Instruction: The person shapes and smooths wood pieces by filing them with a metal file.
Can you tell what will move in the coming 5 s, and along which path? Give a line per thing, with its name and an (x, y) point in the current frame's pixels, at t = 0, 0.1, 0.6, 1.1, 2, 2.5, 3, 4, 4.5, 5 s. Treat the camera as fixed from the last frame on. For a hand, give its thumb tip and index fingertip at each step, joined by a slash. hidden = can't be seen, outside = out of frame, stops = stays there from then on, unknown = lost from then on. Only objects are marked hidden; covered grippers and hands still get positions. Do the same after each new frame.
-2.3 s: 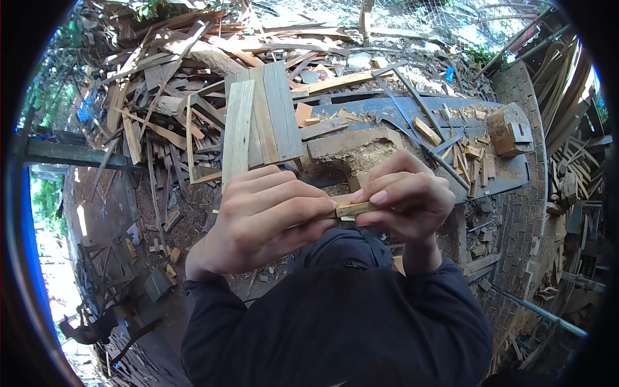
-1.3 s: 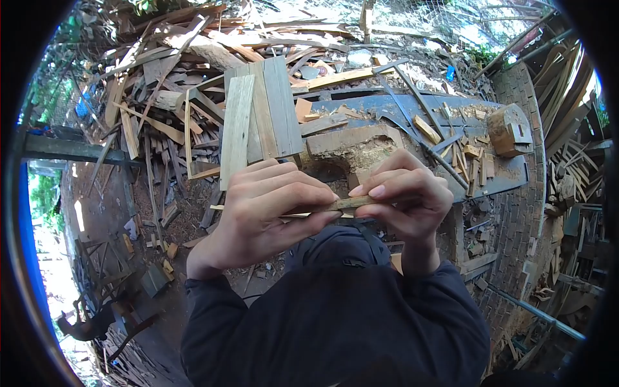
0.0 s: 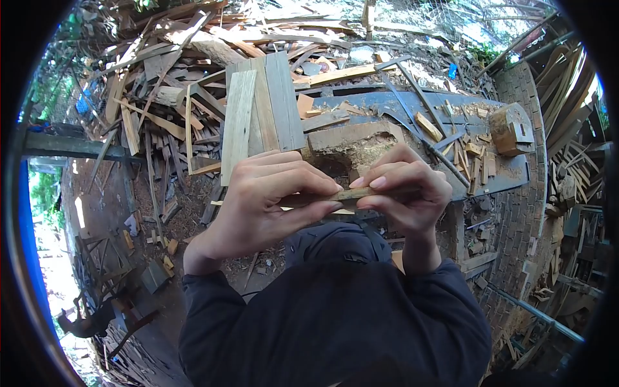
weathered grey wooden plank: (372, 193) (373, 193) (372, 194) (363, 149) (317, 72) (323, 77) (329, 90) (337, 96) (347, 93) (357, 99)
pale smooth wooden plank: (309, 199) (310, 200) (311, 200) (312, 163) (312, 117) (321, 122) (327, 130) (333, 134) (340, 136) (348, 142)
left hand: (331, 208)/(332, 190) (331, 208)/(330, 192) (332, 210)/(332, 193) (328, 114)/(322, 105) (217, 93)/(219, 91) (225, 104)/(229, 100) (245, 107)/(246, 106) (257, 108)/(255, 103) (263, 104)/(260, 100) (273, 107)/(272, 103)
right hand: (357, 201)/(375, 181) (357, 201)/(376, 181) (357, 205)/(376, 183) (371, 104)/(375, 71) (400, 107)/(401, 98) (410, 110)/(413, 100) (405, 117)/(405, 102) (404, 121)/(411, 112) (415, 128)/(421, 117) (418, 138)/(425, 126)

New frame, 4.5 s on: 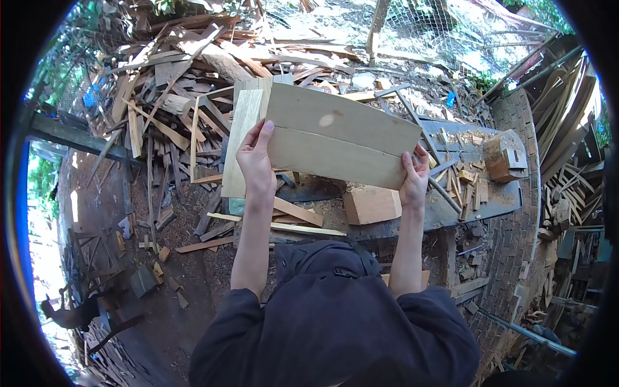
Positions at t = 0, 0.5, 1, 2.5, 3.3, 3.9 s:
weathered grey wooden plank: (345, 118) (354, 124) (355, 128) (340, 128) (362, 136) (375, 142)
pale smooth wooden plank: (337, 158) (343, 163) (343, 166) (330, 163) (280, 162) (264, 141)
left hand: (268, 123)/(266, 118) (277, 126)/(276, 123) (279, 128)/(278, 125) (266, 126)/(265, 121) (260, 95)/(259, 95) (277, 87)/(272, 85)
right hand: (406, 153)/(413, 143) (409, 163)/(417, 152) (410, 167)/(417, 156) (402, 160)/(404, 150) (410, 178)/(415, 176) (434, 210)/(437, 210)

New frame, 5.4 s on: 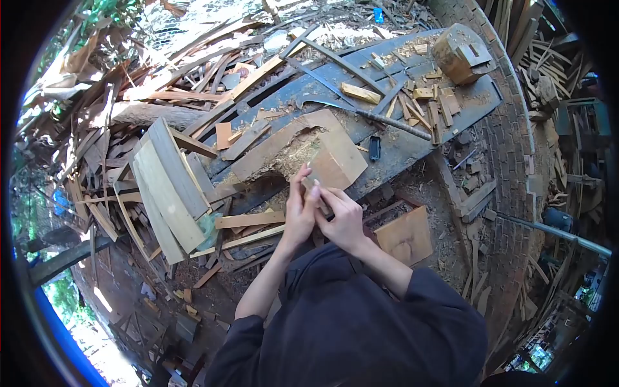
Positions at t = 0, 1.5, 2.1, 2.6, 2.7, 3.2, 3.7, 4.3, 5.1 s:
weathered grey wooden plank: (317, 184) (307, 99) (302, 104) (298, 111) stops
long metal blade tool (file): (366, 114) (323, 112) (320, 107) (320, 118) (313, 99) (318, 117) (317, 108) (324, 112) (313, 104)
left hand: (314, 189)/(308, 169) (275, 93)/(277, 102) (273, 99)/(274, 108) (266, 109)/(268, 118) (268, 110)/(269, 119) unknown
right hand: (313, 208)/(319, 183) (341, 138)/(340, 135) (342, 126)/(336, 124) (341, 132)/(336, 132) (342, 124)/(336, 124) (341, 132)/(336, 130) (342, 125)/(338, 124) (345, 123)/(341, 125) (343, 126)/(341, 133)

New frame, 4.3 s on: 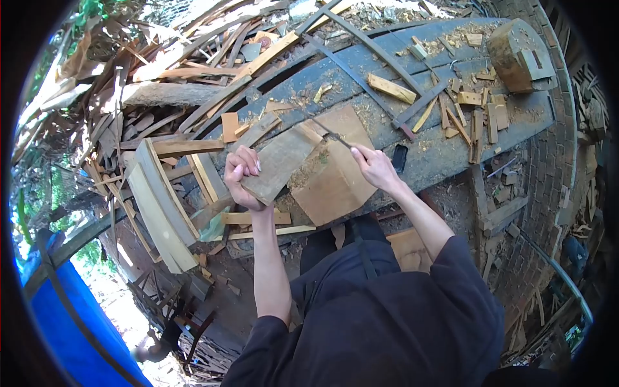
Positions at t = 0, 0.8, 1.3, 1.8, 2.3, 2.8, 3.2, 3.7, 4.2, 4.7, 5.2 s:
long metal blade tool (file): (329, 133) (315, 122) (326, 139) (324, 126) (307, 121) (322, 134) (317, 134) (318, 136) (322, 109) (324, 144) (321, 130)
left hand: (239, 166)/(244, 173) (233, 168)/(240, 164) (234, 161)/(230, 153) (232, 162)/(228, 156) (234, 160)/(232, 158) (233, 159)/(231, 157) (232, 153)/(229, 153) (236, 149)/(233, 148) (239, 153)/(237, 153) (242, 154)/(240, 155) (241, 165)/(239, 164)
right hand: (355, 150)/(352, 147) (351, 154)/(351, 157) (348, 156)/(357, 166) (350, 147)/(357, 157) (342, 152)/(349, 164) (349, 151)/(359, 162) (346, 161)/(353, 173) (349, 157)/(358, 167) (347, 145)/(354, 157) stops

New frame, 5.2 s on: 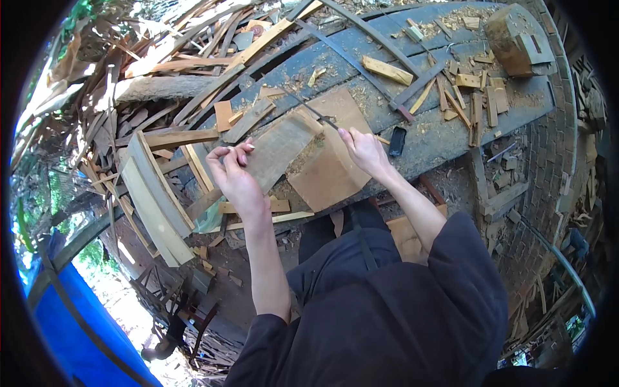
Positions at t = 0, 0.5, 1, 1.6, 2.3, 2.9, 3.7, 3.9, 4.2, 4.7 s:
left hand: (232, 150)/(230, 149) (233, 156)/(232, 155) (233, 156)/(231, 153) (230, 156)/(230, 154) (230, 161)/(230, 159) (231, 164)/(230, 163) (230, 167)/(229, 166) (232, 164)/(230, 162) (233, 167)/(233, 165) (231, 164)/(228, 162)

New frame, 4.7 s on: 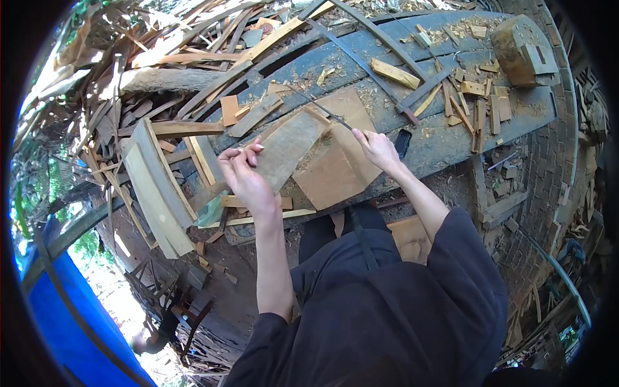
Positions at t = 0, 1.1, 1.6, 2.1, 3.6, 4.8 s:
weathered grey wooden plank: (288, 147) (272, 135) (266, 135) (272, 131) (278, 134) (274, 136)
long metal blade tool (file): (324, 109) (317, 106) (315, 95) (325, 111) (328, 104) (320, 115)
left hand: (241, 153)/(239, 151) (228, 138)/(227, 135) (227, 134)/(226, 131) (230, 131)/(229, 129) (229, 138)/(229, 134) (223, 135)/(224, 132)
right hand: (356, 134)/(368, 146) (347, 129)/(357, 141) (350, 119)/(362, 132) (349, 128)/(357, 141) (352, 120)/(361, 134) (343, 127)/(358, 141)

